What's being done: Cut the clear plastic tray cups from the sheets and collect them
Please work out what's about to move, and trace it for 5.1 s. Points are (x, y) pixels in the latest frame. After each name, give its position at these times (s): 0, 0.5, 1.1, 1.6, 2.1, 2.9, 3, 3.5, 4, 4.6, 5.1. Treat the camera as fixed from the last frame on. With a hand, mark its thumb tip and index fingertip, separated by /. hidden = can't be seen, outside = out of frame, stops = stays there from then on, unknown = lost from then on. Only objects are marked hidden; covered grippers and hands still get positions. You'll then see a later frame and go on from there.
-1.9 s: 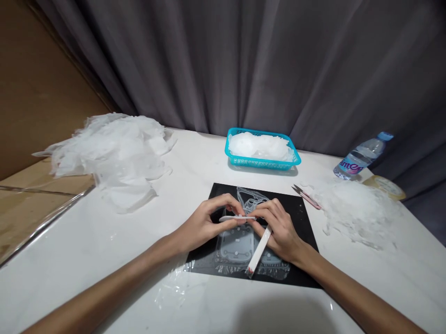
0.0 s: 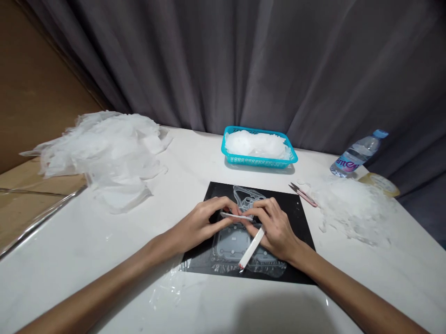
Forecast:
flat white cutting tool: (252, 249) (251, 246) (253, 254) (255, 253) (289, 180) (309, 183) (312, 218) (296, 250) (295, 254) (292, 272) (291, 269)
clear plastic tray cup: (237, 217) (237, 216) (237, 220) (238, 216) (277, 160) hidden hidden hidden hidden hidden hidden
clear plastic tray cup: (263, 252) (263, 252) (263, 252) (263, 252) (263, 252) (250, 232) (251, 231) (254, 225) stops
clear plastic tray cup: (232, 243) (232, 243) (232, 243) (232, 243) (232, 243) (222, 227) (223, 226) (221, 214) stops
clear plastic sheet with cut-outs: (248, 226) (248, 225) (248, 228) (248, 228) (249, 223) (241, 215) (241, 215) (238, 209) stops
left hand: (235, 218)/(239, 218) (233, 217)/(238, 216) (236, 223)/(239, 222) (236, 218)/(238, 216) (243, 255)/(248, 217) (231, 218)/(240, 209) (235, 224)/(243, 218) (252, 244)/(256, 216) (251, 260)/(258, 248) stops
right hand: (246, 219)/(244, 215) (248, 217)/(245, 215) (246, 222)/(243, 217) (245, 222)/(244, 216) (284, 162)/(283, 165) (301, 161)/(275, 162) (299, 196)/(270, 202) (264, 241)/(262, 241) (264, 246)/(260, 245) (259, 248)/(255, 244) (261, 248)/(255, 244)

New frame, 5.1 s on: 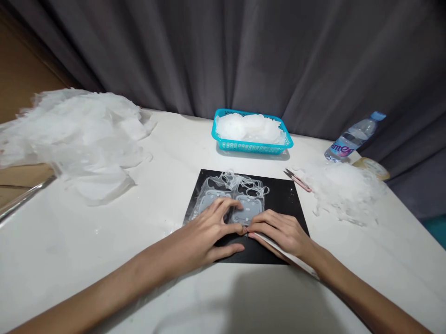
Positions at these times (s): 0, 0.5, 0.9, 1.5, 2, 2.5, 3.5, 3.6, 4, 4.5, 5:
flat white cutting tool: (284, 254) (290, 253) (279, 252) (303, 212) (309, 239) (274, 256) (269, 262) (271, 258) (284, 253) (273, 252) (273, 253)
clear plastic tray cup: (248, 210) (248, 210) (248, 210) (256, 191) (242, 211) (241, 210) (217, 194) (222, 198) (232, 208) (236, 210) (234, 214)
clear plastic sheet with cut-outs: (233, 196) (233, 196) (233, 196) (235, 198) (237, 200) (238, 198) (236, 208) (238, 209) stops
left hand: (242, 247)/(248, 235) (242, 249)/(246, 237) (240, 249)/(248, 235) (241, 245)/(243, 234) (242, 214)/(245, 212) (246, 211)/(242, 212) (224, 179)/(220, 190) (229, 182)/(223, 191) (238, 196)/(227, 198) (247, 208)/(238, 195) (250, 226)/(238, 202)
right hand: (255, 235)/(248, 231) (260, 233)/(254, 233) (251, 232)/(246, 220) (274, 191)/(267, 188) (276, 206)/(263, 202) (259, 218)/(254, 215) (269, 222)/(262, 228) (269, 221)/(263, 228) (271, 217)/(266, 208) (249, 226)/(246, 213) (255, 220)/(254, 225)

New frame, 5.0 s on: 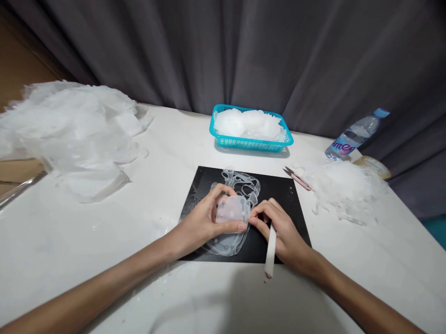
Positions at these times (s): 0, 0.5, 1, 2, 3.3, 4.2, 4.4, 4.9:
flat white cutting tool: (270, 252) (271, 258) (271, 262) (274, 259) (271, 239) (272, 277) (272, 280) (264, 259)
clear plastic tray cup: (231, 212) (232, 210) (234, 210) (227, 221) (220, 231) (241, 224) (242, 230) (225, 176)
clear plastic tray cup: (225, 241) (225, 241) (225, 241) (247, 237) (253, 230) (254, 226) stops
clear plastic sheet with cut-outs: (238, 208) (238, 207) (239, 207) (242, 207) (244, 207) (251, 202) stops
left hand: (246, 225)/(236, 200) (247, 218)/(238, 207) (248, 226)/(239, 208) (244, 219)/(230, 221) (235, 220)/(229, 222) (242, 238)/(243, 225) (245, 237)/(248, 234) (223, 161)/(217, 165)
right hand: (253, 219)/(252, 224) (251, 226)/(251, 226) (250, 227)/(251, 231) (253, 227)/(243, 208) (261, 209)/(257, 206) (261, 228)/(255, 225) (257, 231)/(253, 228) (245, 235)/(246, 213)

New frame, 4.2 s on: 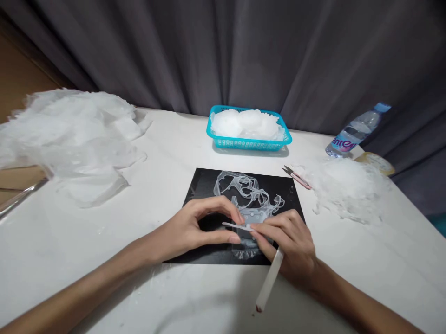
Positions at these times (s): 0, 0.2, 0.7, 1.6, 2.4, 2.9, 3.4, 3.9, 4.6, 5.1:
flat white cutting tool: (270, 280) (269, 283) (263, 261) (316, 236) (286, 236) (285, 241) (286, 252) (287, 259) (277, 263) (326, 194)
clear plastic tray cup: (238, 226) (238, 232) (220, 178) hidden hidden hidden hidden hidden hidden hidden
clear plastic tray cup: (251, 228) (251, 228) (251, 228) (251, 228) (251, 228) (251, 228) (251, 228) (251, 228) (242, 204) (288, 177)
clear plastic sheet with cut-outs: (248, 204) (248, 204) (247, 205) (239, 191) (239, 191) (239, 191) (239, 191) (239, 191) (240, 189) (250, 194)
left hand: (239, 241)/(239, 227) (241, 240)/(245, 237) (218, 163)/(213, 167) (240, 238)/(243, 199) (234, 231)/(243, 218) (235, 262)/(249, 235) (234, 262)/(247, 236) (235, 267)/(243, 242) (244, 218)/(236, 233) (229, 227)/(217, 234)
right hand: (258, 230)/(252, 227) (255, 234)/(250, 231) (243, 237)/(244, 215) (308, 219)/(264, 206) (254, 231)/(253, 231) (253, 235)/(249, 234) (249, 237)/(246, 234) (253, 237)/(250, 235) (251, 228)/(242, 215) (304, 170)/(297, 172)

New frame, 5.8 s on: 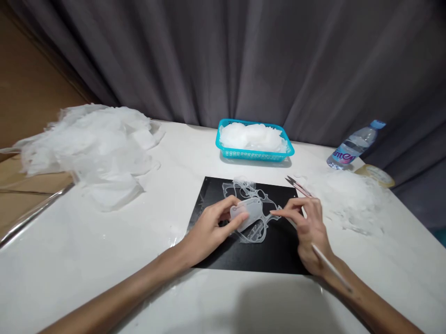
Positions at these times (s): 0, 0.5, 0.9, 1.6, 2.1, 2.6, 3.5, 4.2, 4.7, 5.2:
flat white cutting tool: (323, 258) (279, 263) (285, 253) (277, 254) (306, 222) (331, 206) (310, 226) (290, 244) (282, 248) (284, 249)
clear plastic tray cup: (247, 213) (244, 225) (242, 229) (239, 230) (238, 236) (238, 226) (242, 225) (245, 227) (247, 231) (249, 233)
clear plastic sheet with cut-outs: (249, 207) (248, 204) (250, 203) (252, 203) (266, 202) (297, 194) (353, 191) hidden hidden hidden
left hand: (249, 213)/(244, 217) (260, 232)/(251, 221) (257, 219)/(256, 227) (253, 239)/(247, 240) (250, 224)/(251, 238) (241, 206)/(254, 220) (227, 187)/(256, 214) (238, 204)/(258, 218) (243, 207)/(261, 224) (242, 218)/(260, 228)
right hand: (298, 219)/(273, 211) (263, 229)/(253, 214) (261, 234)/(254, 215) (265, 223)/(259, 218) (287, 200)/(284, 192) (323, 184)/(319, 183) unknown

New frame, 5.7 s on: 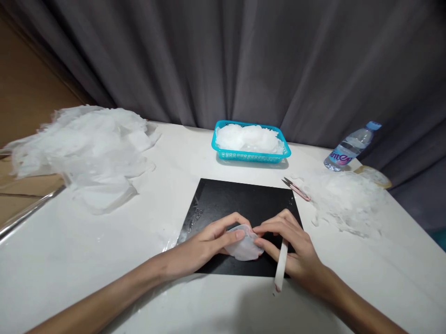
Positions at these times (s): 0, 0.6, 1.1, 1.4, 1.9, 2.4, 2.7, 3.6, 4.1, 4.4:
flat white cutting tool: (282, 265) (281, 268) (274, 271) (272, 267) (273, 258) (274, 267) (273, 264) (276, 263) (278, 261) (279, 259)
clear plastic tray cup: (243, 243) (242, 242) (235, 238) (238, 241) (241, 229) (241, 231) (242, 235) (245, 233) (246, 233) (249, 232)
left hand: (251, 229)/(251, 237) (247, 224)/(248, 231) (243, 222)/(243, 226) (247, 224)/(248, 232) (244, 250)/(252, 220) (237, 245)/(246, 221) (238, 249)/(246, 223) (246, 235)/(240, 229) (247, 234)/(240, 231) (248, 234)/(244, 229)
right hand: (259, 239)/(254, 233) (257, 244)/(255, 230) (260, 242)/(250, 236) (256, 241)/(253, 240) (260, 232)/(256, 230) (260, 236)/(257, 236) (257, 242)/(260, 220) (257, 240)/(253, 228) (261, 234)/(254, 226) (263, 231)/(255, 223)

